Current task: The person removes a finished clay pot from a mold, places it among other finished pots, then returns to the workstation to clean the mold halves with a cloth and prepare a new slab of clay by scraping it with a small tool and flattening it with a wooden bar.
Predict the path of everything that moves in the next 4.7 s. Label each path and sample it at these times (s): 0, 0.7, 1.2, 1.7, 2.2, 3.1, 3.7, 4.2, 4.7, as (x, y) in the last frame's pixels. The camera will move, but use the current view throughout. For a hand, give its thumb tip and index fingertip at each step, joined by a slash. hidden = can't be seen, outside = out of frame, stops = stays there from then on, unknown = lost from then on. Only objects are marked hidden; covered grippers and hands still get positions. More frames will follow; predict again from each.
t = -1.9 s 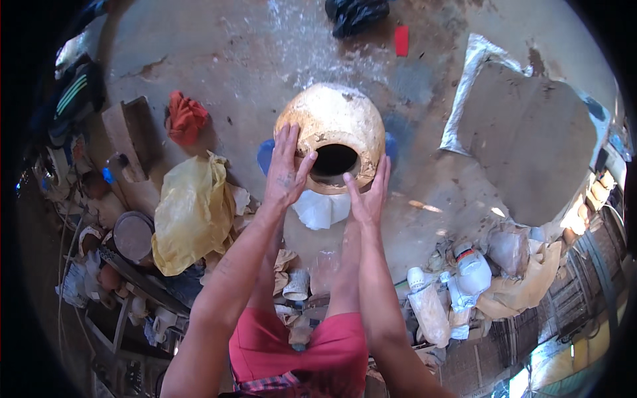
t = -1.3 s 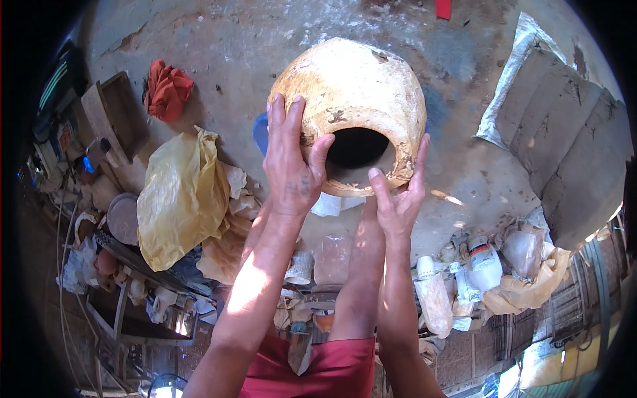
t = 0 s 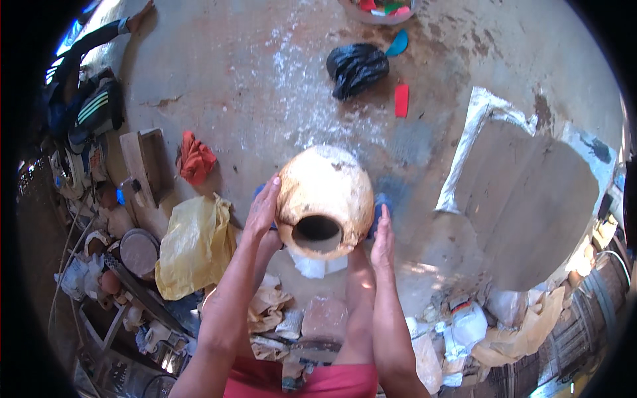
plaster mold half with small hole: (324, 184) (327, 196) (311, 140) (253, 90) (259, 85) stops
plaster mold half: (318, 254) (285, 210) (285, 210) (285, 210) (285, 210) (306, 263) (267, 260) (276, 256) hidden
brown clay pot: hidden hidden (312, 191) (312, 191) (312, 191) (325, 205) (313, 226) (394, 330) hidden
left hand: (278, 180)/(279, 175) (301, 158)/(305, 164) (267, 125)/(285, 134) (202, 83)/(218, 83) (251, 130)/(234, 133) (288, 187)/(290, 179) (278, 207)/(280, 213) (253, 289)/(273, 250) unknown
right hand: (385, 218)/(385, 206) (386, 189)/(373, 186) (366, 109)/(348, 125) (278, 39)/(278, 53) (374, 125)/(373, 133) (365, 220)/(366, 204) (359, 230)/(350, 229) (447, 331)/(442, 281) unknown

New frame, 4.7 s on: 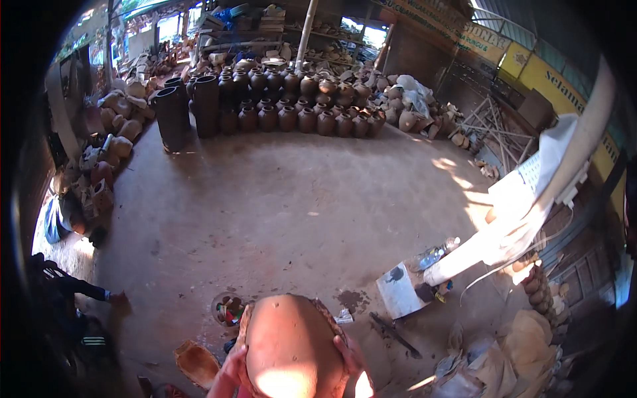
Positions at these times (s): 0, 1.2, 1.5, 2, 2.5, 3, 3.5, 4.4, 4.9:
plaster mold half: (245, 328) (393, 105) (403, 101) (408, 98) (399, 100) (397, 111) (396, 123) stops
brown clay pot: (292, 346) (406, 111) (414, 105) (419, 100) (405, 97) (396, 108) (391, 121) stops
left hand: (251, 341)/(263, 337) (389, 114)/(390, 119) (402, 107)/(403, 113) (409, 103)/(410, 110) (398, 101)/(397, 105) (392, 116)/(392, 122) (388, 131)/(391, 135) (381, 130)/(382, 133) (381, 129)/(382, 132)
right hand: (328, 348)/(328, 336) (422, 124)/(419, 129) (430, 118)/(427, 124) (431, 107)/(429, 113) (414, 102)/(412, 107) (399, 110)/(399, 116) (391, 123)/(393, 128) (385, 123)/(387, 128) (390, 127)/(391, 130)

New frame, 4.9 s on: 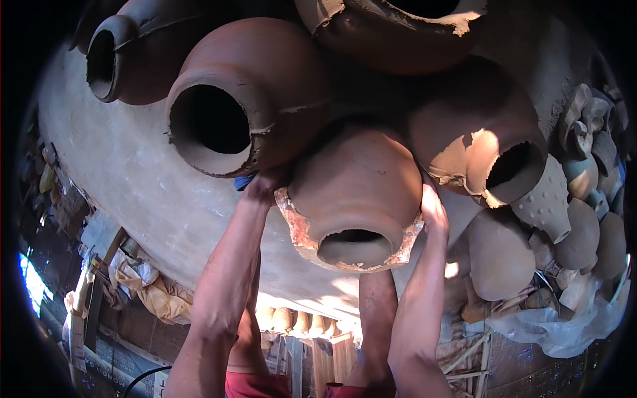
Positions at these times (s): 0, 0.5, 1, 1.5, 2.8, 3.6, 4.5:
plaster mold half: (299, 229) (302, 224) (296, 228) (292, 228) (276, 219) (362, 232) (365, 233)
brown clay pot: (355, 194) (359, 194) (355, 194) (353, 194) (348, 189) (312, 153) (311, 149)
left hand: (290, 149)/(304, 147) (296, 148)/(309, 143) (289, 151)/(300, 146) (282, 155)/(301, 150) (261, 178)/(269, 171) (389, 222)/(402, 201) (396, 219)/(415, 202)
right hand: (415, 184)/(411, 185) (417, 176)/(416, 173) (415, 171)/(420, 159) (431, 178)/(422, 165) (424, 183)/(419, 169) (402, 169)/(398, 155) (408, 182)/(398, 169)

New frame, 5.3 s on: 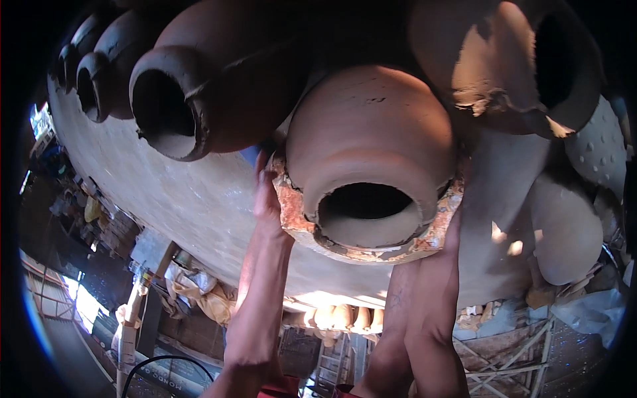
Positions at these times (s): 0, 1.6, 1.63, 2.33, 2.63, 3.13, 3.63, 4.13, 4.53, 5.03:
plaster mold half: (363, 249) outside outside (97, 369) (76, 326) (61, 288) (61, 268) (67, 262) (81, 266) (99, 277)
left hand: (260, 173)/(272, 151) outside outside (95, 363)/(85, 350) (85, 333)/(79, 320) (74, 300)/(70, 290) (69, 278)/(67, 271) (75, 270)/(74, 264) (89, 271)/(89, 267) (100, 281)/(104, 278)

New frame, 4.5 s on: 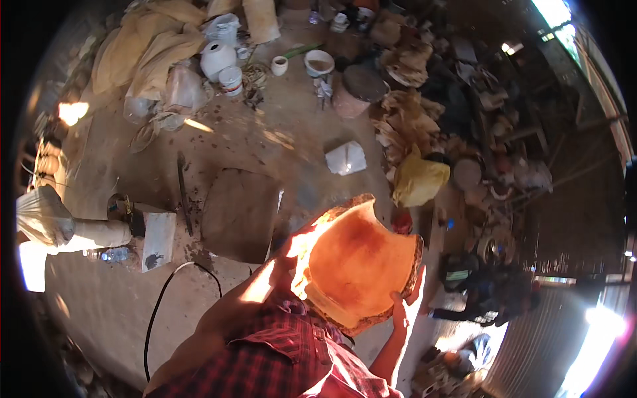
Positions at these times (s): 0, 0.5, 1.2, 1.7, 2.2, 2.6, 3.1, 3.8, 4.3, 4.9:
plaster mold half: (358, 265) (297, 142) (320, 184) (354, 238) (355, 244) (351, 237) (346, 243) (337, 237) stops
black plastic bag: (323, 269) (323, 269) (323, 269) (323, 269) (323, 269) (323, 269) (323, 269) (330, 271) (297, 282) (297, 279)
red plastic scraper: (303, 256) (303, 256) (303, 256) (303, 256) (303, 256) (303, 256) (303, 256) (303, 256) (303, 256) (292, 267)
left hand: (303, 236)/(317, 231) (257, 171)/(256, 162) (326, 224)/(304, 226) (426, 178)/(417, 177) (414, 142)/(408, 143) (381, 223)/(380, 226) (351, 227)/(348, 242) (353, 223)/(350, 234) (352, 220)/(350, 227) (352, 220)/(349, 227)
right hand: (387, 304)/(414, 274) (351, 140)/(339, 106) (296, 136)/(272, 133) (328, 237)/(319, 256) (332, 250)/(337, 262) (337, 241)/(345, 246) (342, 235)/(345, 237) (325, 264)/(329, 273) (290, 275)/(294, 282) (295, 262)/(295, 267)

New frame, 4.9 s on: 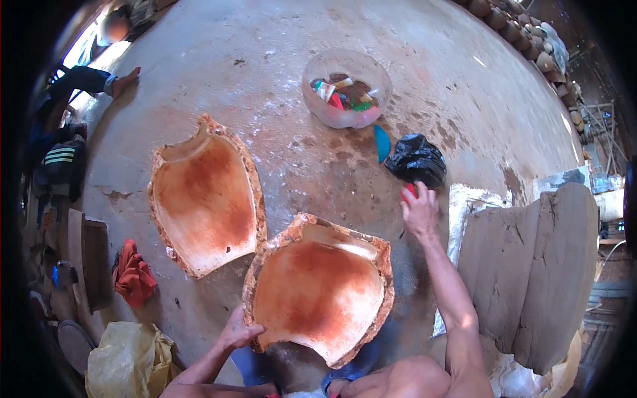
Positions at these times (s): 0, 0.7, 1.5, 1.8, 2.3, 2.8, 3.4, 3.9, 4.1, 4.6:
plaster mold half: (318, 289) (359, 251) (375, 233) (375, 233) (381, 234) (354, 254) stops
black plastic bag: (416, 160) (416, 160) (416, 160) (416, 160) (416, 160) (416, 160) (438, 187) (439, 192) (424, 184) (423, 212)
red plastic scraper: (409, 191) hidden hidden hidden hidden (416, 201) (416, 201) (407, 194) (433, 188) (433, 231)
teal plastic scraper: (382, 142) (382, 142) (375, 141) (406, 149) stops
clear plastic bowl of tools: (346, 89) (339, 84) (321, 84) (321, 84) (378, 104) (415, 107) stops
left hand: (266, 328)/(265, 305) (317, 304)/(302, 270) (276, 279)/(276, 279) (310, 296)/(305, 264) (344, 297)/(334, 285) (303, 319)/(298, 308) (302, 316)/(297, 303) stops
right hand: (400, 203)/(400, 190) (351, 118)/(360, 114) (376, 133)/(384, 129) (354, 90)/(368, 88) (412, 118)/(410, 125) (445, 131)/(452, 130) (440, 198)/(454, 184) (411, 200)/(411, 194) (435, 192)/(437, 187) (439, 212)/(438, 212)

